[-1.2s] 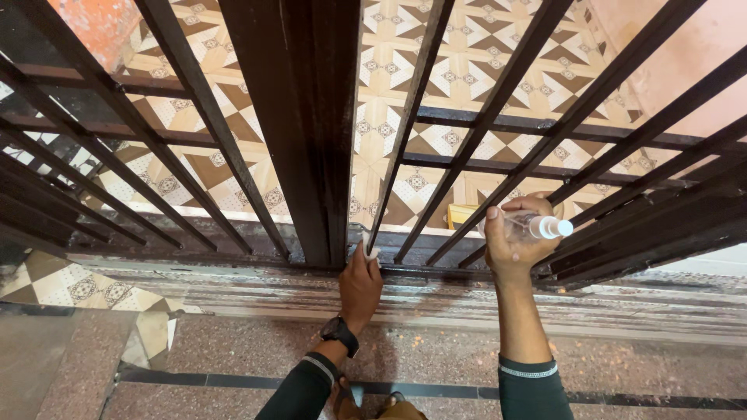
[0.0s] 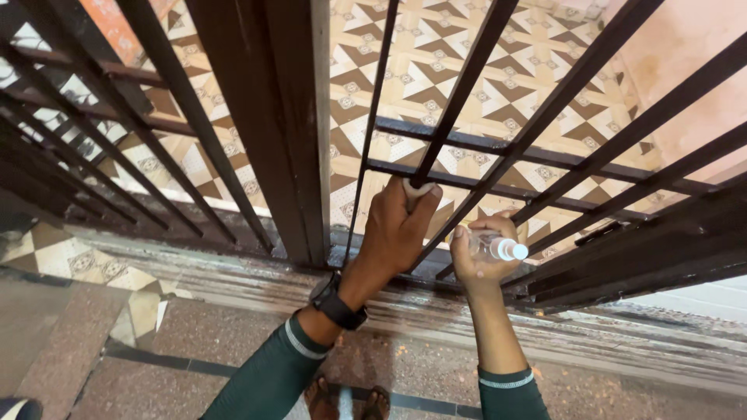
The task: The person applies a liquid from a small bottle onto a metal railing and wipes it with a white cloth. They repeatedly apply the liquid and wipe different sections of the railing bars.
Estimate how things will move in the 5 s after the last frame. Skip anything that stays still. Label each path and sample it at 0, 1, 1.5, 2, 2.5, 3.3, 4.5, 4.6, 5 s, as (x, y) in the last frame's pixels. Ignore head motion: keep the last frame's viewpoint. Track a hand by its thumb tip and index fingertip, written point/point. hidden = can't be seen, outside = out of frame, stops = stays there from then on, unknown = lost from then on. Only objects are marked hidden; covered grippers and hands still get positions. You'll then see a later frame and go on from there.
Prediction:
small white cloth: (416, 189) (379, 253) (416, 197) (398, 237) (387, 252) (406, 212) (376, 272) (393, 272) (447, 216)
left hand: (436, 191)/(426, 193) (387, 260)/(372, 239) (445, 193)/(435, 190) (411, 235)/(404, 237) (401, 242)/(393, 245) (431, 208)/(414, 222) (373, 275)/(373, 259) (391, 279)/(393, 267) (465, 228)/(469, 202)
right hand: (460, 226)/(476, 225) (454, 228)/(473, 230) (458, 224)/(475, 228) (456, 225)/(473, 228) (456, 227)/(473, 227) (457, 228)/(474, 231) (457, 230)/(476, 233) (458, 232)/(473, 232) (463, 246)/(473, 240)

